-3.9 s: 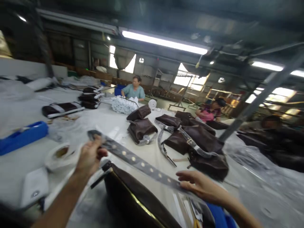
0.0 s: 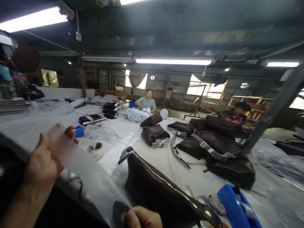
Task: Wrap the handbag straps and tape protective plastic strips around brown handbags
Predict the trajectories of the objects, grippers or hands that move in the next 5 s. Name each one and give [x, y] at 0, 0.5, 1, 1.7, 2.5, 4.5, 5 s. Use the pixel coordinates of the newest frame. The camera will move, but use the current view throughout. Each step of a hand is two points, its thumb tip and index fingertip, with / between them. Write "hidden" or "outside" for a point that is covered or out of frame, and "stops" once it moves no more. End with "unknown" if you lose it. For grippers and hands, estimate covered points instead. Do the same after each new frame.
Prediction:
brown leather handbag with gold zipper: [161, 193] [161, 193] [161, 193] [161, 193] [154, 186] [145, 188] [150, 207]
studded brown handbag strap: hidden [113, 190] [130, 151] [149, 121] [155, 112] [129, 137] [123, 140]
clear plastic strap sleeve: [88, 174] [100, 187] [130, 151] [149, 121] [152, 108] [128, 139] hidden
left hand: [52, 134]/[66, 127] [109, 176]/[110, 180] [114, 133]/[114, 138] [135, 104]/[134, 108] unknown

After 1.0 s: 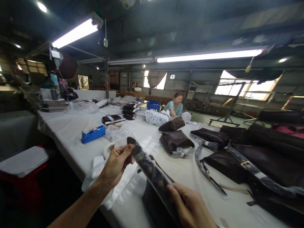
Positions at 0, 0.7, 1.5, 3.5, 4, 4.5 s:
brown leather handbag with gold zipper: [157, 206] [157, 206] [198, 189] [168, 185] [174, 206] [178, 223]
studded brown handbag strap: [152, 172] [179, 138] [187, 125] [149, 148] [141, 148] [136, 148]
clear plastic strap sleeve: [152, 172] [179, 138] [183, 119] [148, 150] hidden hidden
left hand: [134, 146]/[134, 151] [161, 114]/[158, 118] unknown
right hand: [164, 184]/[174, 205] [193, 144]/[205, 162] [230, 172]/[228, 187] [183, 179]/[174, 178] [200, 179]/[198, 178] [201, 194]/[199, 197]

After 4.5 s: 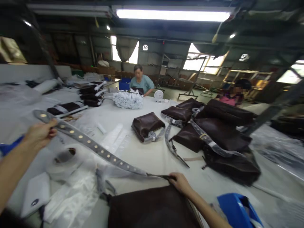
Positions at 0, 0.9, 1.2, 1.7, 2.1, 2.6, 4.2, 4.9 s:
brown leather handbag with gold zipper: [150, 209] hidden hidden hidden hidden hidden [136, 199] [136, 199]
studded brown handbag strap: [97, 148] [104, 137] [103, 138] [110, 144] [115, 143] [115, 144] hidden [127, 169]
clear plastic strap sleeve: hidden [108, 139] [106, 141] [114, 145] [120, 146] [122, 168] hidden [127, 192]
clear plastic strap sleeve: hidden hidden hidden hidden hidden hidden [89, 158] [115, 162]
right hand: [169, 179]/[168, 180] [112, 132]/[121, 142] [111, 136]/[120, 144] [114, 140]/[122, 151] [123, 138]/[127, 141] [110, 139]/[119, 146] unknown

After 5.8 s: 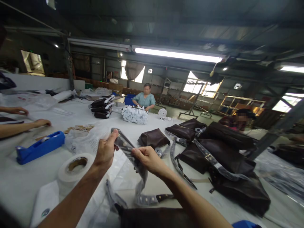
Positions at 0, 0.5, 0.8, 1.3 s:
studded brown handbag strap: [135, 161] [135, 161] [135, 157] [134, 154]
clear plastic strap sleeve: [141, 190] [146, 191] [150, 193] [150, 190]
clear plastic strap sleeve: [126, 147] [121, 143] [118, 140] [120, 134]
left hand: [119, 130]/[119, 138] [113, 122]/[109, 128] [117, 128]/[114, 137] [126, 124]/[121, 134]
right hand: [131, 150]/[140, 161] [142, 157]/[144, 168] [138, 160]/[144, 169] [130, 146]/[130, 154]

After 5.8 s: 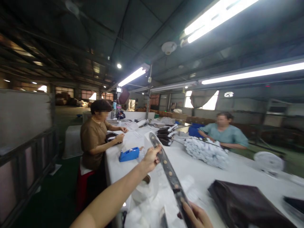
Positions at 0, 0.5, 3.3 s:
studded brown handbag strap: [173, 181] [181, 190] [190, 226]
clear plastic strap sleeve: [185, 212] outside outside
clear plastic strap sleeve: [161, 158] [167, 166] [177, 209]
left hand: [163, 142]/[159, 150] [166, 150]/[163, 156] [189, 213]/outside
right hand: [184, 201]/[184, 215] [193, 205]/[196, 221] [184, 217]/[184, 226]

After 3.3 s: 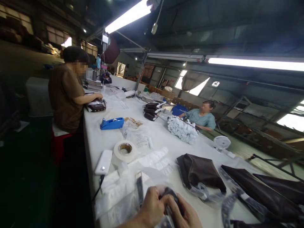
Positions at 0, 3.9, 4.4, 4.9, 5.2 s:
studded brown handbag strap: [170, 199] outside stops
clear plastic strap sleeve: [166, 222] outside stops
clear plastic strap sleeve: [159, 184] outside stops
right hand: [168, 195]/[163, 198] outside outside outside outside

